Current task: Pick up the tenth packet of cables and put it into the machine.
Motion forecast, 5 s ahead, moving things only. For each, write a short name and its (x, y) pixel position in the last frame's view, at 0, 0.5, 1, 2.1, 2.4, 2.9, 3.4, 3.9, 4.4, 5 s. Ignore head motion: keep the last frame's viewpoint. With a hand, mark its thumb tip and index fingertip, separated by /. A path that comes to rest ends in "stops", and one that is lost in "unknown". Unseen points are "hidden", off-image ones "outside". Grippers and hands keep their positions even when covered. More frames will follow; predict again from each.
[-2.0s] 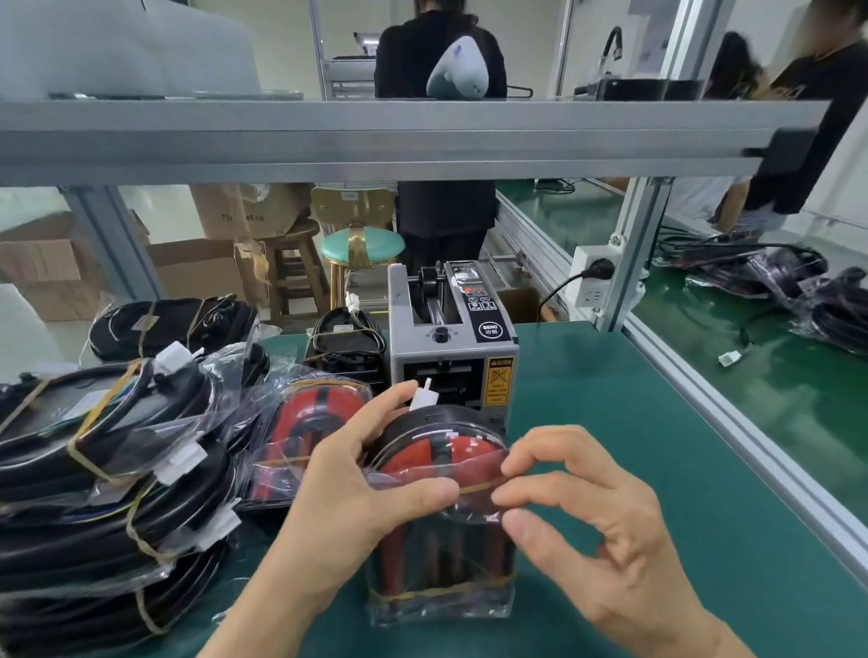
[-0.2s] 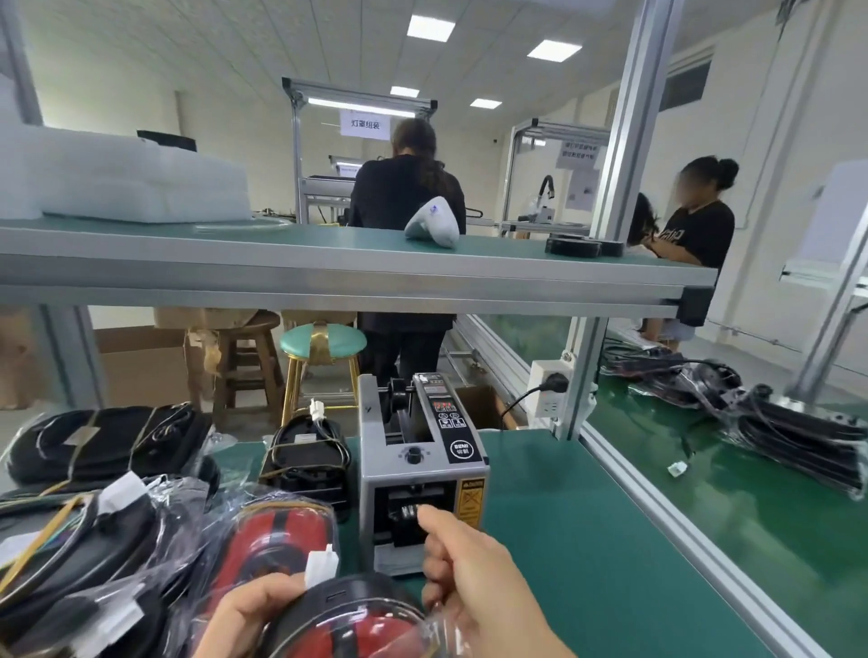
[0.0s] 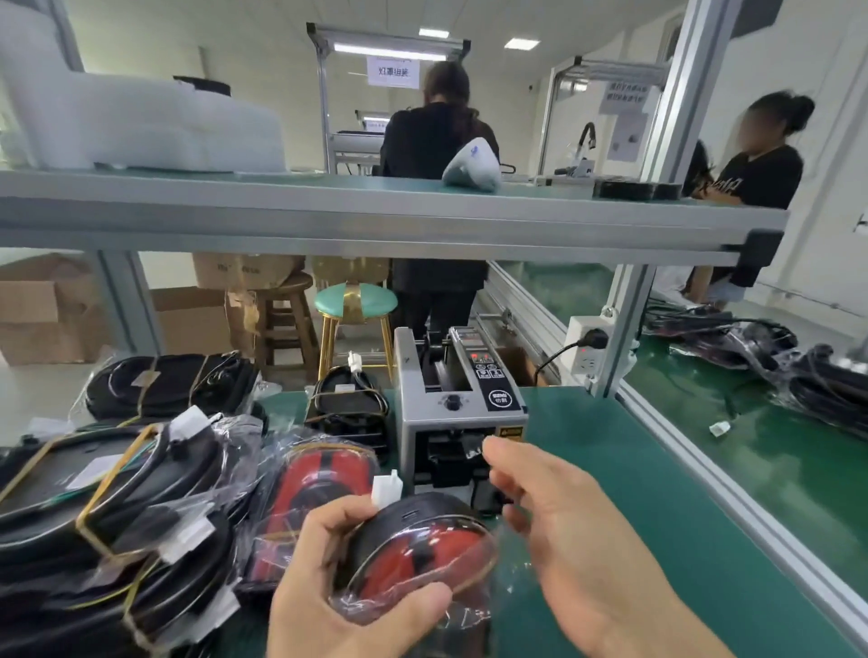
bagged red and black tail light with cable: hidden (432, 596) (434, 602) (444, 596) (422, 633) (441, 623) (426, 637) (407, 650) (371, 656) (375, 650)

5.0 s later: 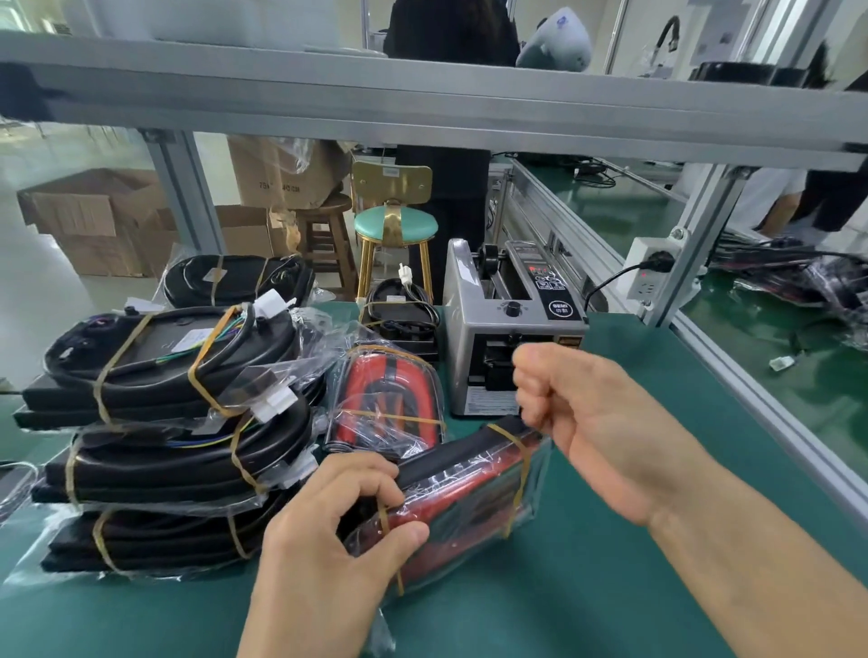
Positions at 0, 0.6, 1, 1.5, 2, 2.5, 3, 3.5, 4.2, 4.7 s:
bagged red and black tail light with cable: (450, 499) (427, 508) (425, 508) (434, 506) (454, 504) (445, 509) (463, 514) (463, 516) (467, 521) (466, 525)
left hand: (433, 539)/(409, 500) (432, 538)/(401, 460) (438, 538)/(416, 468) (425, 515)/(420, 491) (415, 545)/(406, 508) (402, 557)/(401, 516) (469, 548)/(464, 511) (469, 556)/(452, 503) (475, 565)/(458, 483) (475, 561)/(477, 499)
right hand: (507, 358)/(546, 390) (434, 474)/(421, 451) (451, 485)/(462, 496) (454, 483)/(455, 494) (515, 356)/(532, 367) (514, 354)/(538, 358) (473, 462)/(477, 492) (465, 480)/(472, 500) (459, 491)/(473, 511) (479, 492)/(489, 485)

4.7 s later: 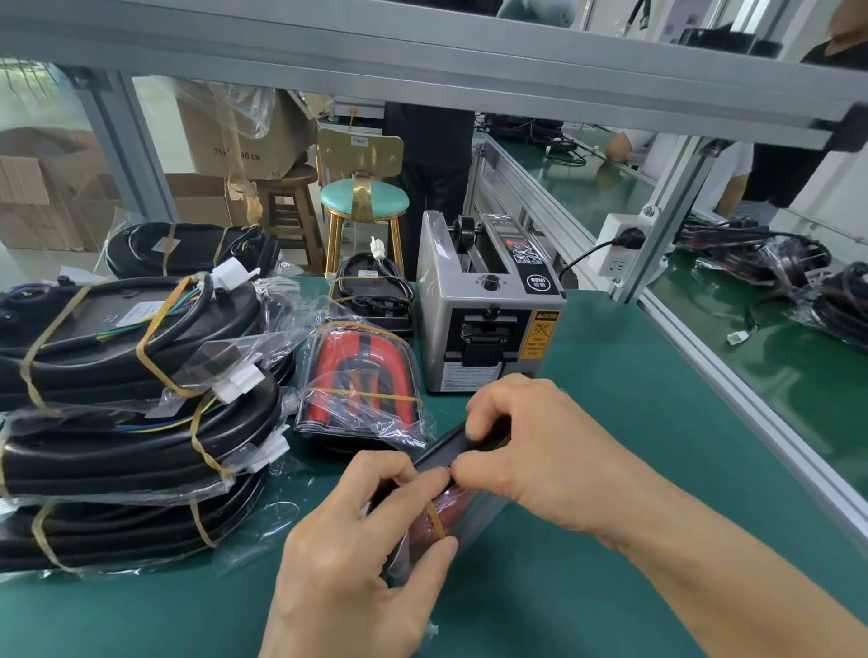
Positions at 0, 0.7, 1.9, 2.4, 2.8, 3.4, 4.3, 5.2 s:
bagged red and black tail light with cable: (448, 502) (437, 498) (487, 501) (433, 515) (422, 508) (454, 496) (455, 501) (476, 497)
small piece of clear tape: hidden hidden hidden hidden (508, 338) (511, 435) (506, 449) hidden
left hand: (458, 537)/(459, 476) (390, 546)/(413, 468) (515, 475)/(521, 445) (483, 500)/(496, 459) (496, 485)/(501, 460) (485, 523)/(486, 454) (498, 510)/(509, 454) (507, 527)/(534, 450)
right hand: (460, 468)/(470, 461) (522, 471)/(506, 405) (521, 340)/(524, 336) (490, 325)/(502, 331) (502, 336)/(514, 350) (510, 431)/(523, 445) (501, 439)/(530, 456) (523, 501)/(495, 438)

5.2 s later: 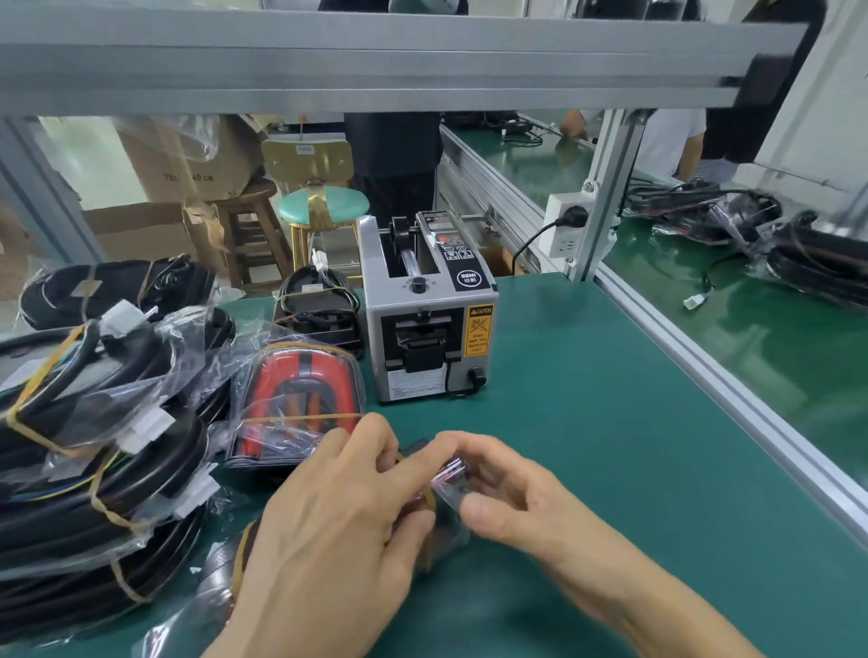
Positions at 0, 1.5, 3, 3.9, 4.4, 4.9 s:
bagged red and black tail light with cable: (400, 516) (286, 506) (386, 473) (404, 483) (414, 485) (323, 510)
left hand: (433, 543)/(460, 458) (311, 491)/(257, 421) (421, 460)/(380, 432) (441, 456)/(416, 434) (445, 475)/(419, 459) (276, 509)/(261, 455)
right hand: (445, 515)/(423, 449) (433, 346)/(429, 340) (399, 438)/(399, 443) (420, 445)/(416, 458) (412, 434)/(427, 383) (388, 535)/(382, 457)

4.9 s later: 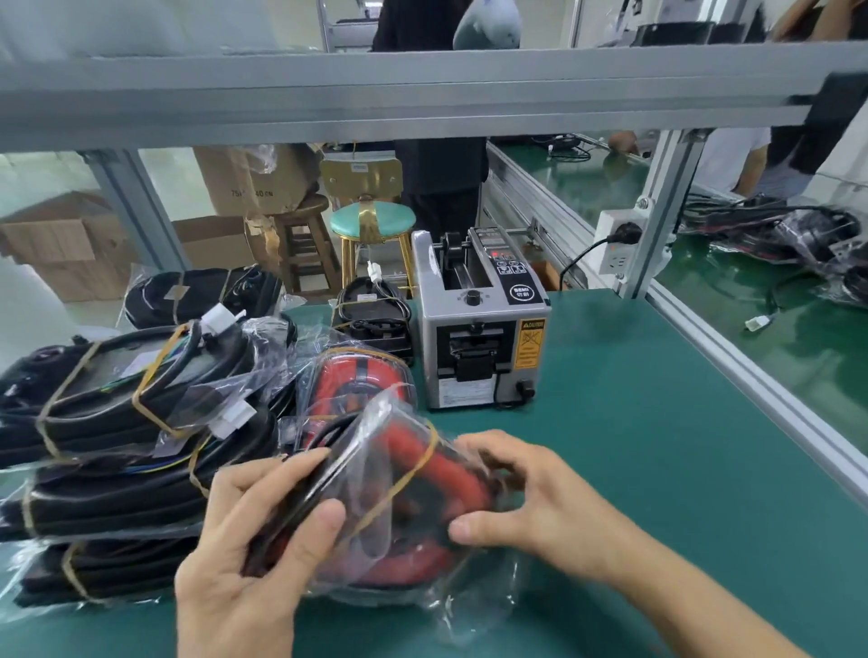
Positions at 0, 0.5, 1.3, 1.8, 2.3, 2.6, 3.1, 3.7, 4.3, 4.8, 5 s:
bagged red and black tail light with cable: (387, 502) (432, 484) (424, 478) (390, 504) (389, 503) (393, 514) (375, 533) (385, 520) (408, 524) (440, 523) (465, 515)
left hand: (350, 496)/(338, 446) (363, 469)/(365, 466) (386, 497)/(366, 426) (369, 540)/(339, 477) (374, 531)/(340, 474) (412, 524)/(373, 484) (416, 555)/(326, 522) (410, 543)/(365, 519) (430, 542)/(385, 546) (403, 550)/(409, 502) (494, 548)/(449, 465)
right hand: (444, 533)/(437, 459) (471, 506)/(463, 428) (460, 464)/(448, 407) (480, 345)/(488, 350) (473, 333)/(494, 337) (385, 457)/(387, 481) (360, 517)/(357, 523) (370, 526)/(367, 532) (399, 505)/(397, 447) (496, 509)/(470, 419) (519, 502)/(496, 444)

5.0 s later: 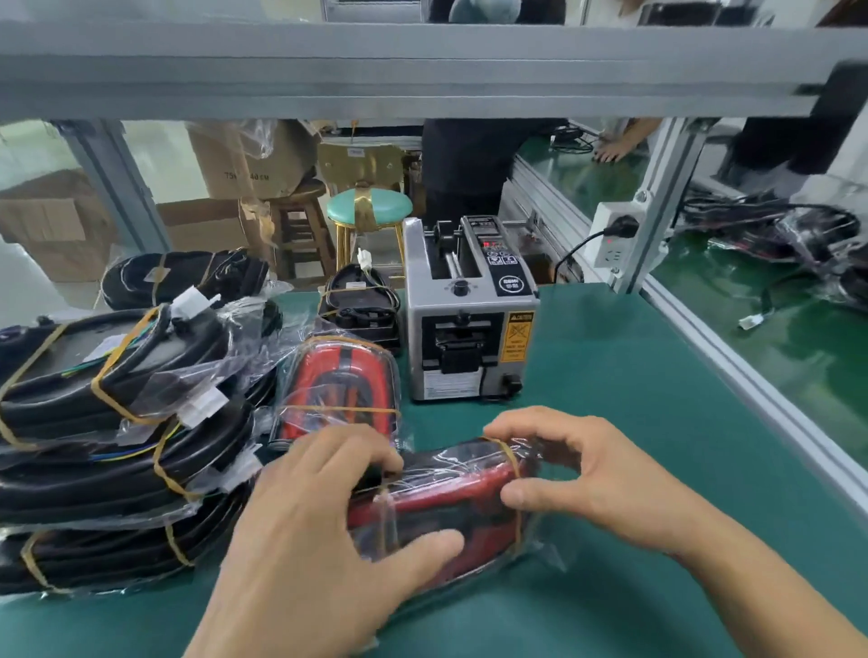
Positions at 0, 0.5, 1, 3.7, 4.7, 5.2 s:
bagged red and black tail light with cable: (441, 513) (483, 533) (482, 529) (412, 526) (397, 517) (402, 512)
left hand: (466, 549)/(425, 461) (525, 545)/(509, 521) (462, 610)/(503, 511) (412, 559)/(446, 550) (414, 542)/(446, 553) (422, 552)/(443, 550)
right hand: (498, 500)/(478, 440) (539, 529)/(522, 486) (528, 509)/(536, 518) (437, 478)/(434, 505) (439, 491)/(433, 515) (444, 462)/(468, 427)

